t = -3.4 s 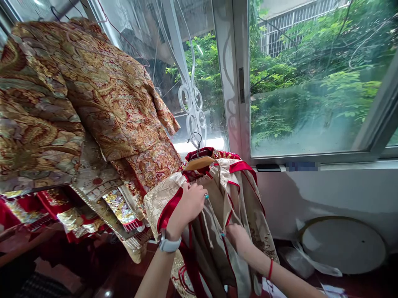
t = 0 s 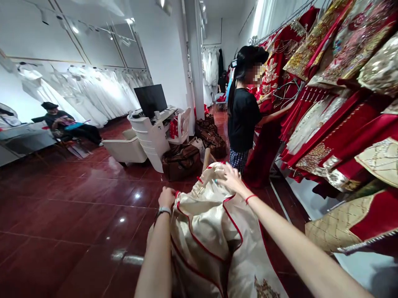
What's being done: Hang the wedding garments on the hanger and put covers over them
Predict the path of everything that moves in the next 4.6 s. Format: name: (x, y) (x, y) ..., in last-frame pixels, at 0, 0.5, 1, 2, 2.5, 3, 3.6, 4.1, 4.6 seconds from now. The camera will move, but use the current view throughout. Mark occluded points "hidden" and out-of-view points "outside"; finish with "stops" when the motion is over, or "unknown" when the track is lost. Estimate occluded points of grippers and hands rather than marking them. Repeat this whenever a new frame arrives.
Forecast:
cream cape with red trim: (215, 236) (277, 254) stops

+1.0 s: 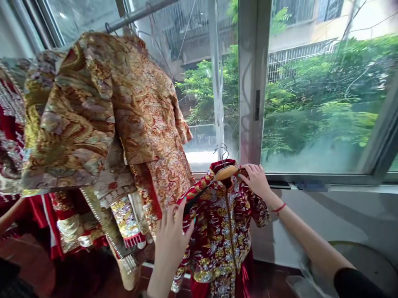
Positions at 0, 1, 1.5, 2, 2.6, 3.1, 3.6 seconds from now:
wooden hanger with black arms: (224, 173) outside outside outside hidden hidden hidden
red embroidered wedding jacket: (223, 223) (223, 223) (223, 223) (231, 221) (220, 222) (226, 219) (222, 224)

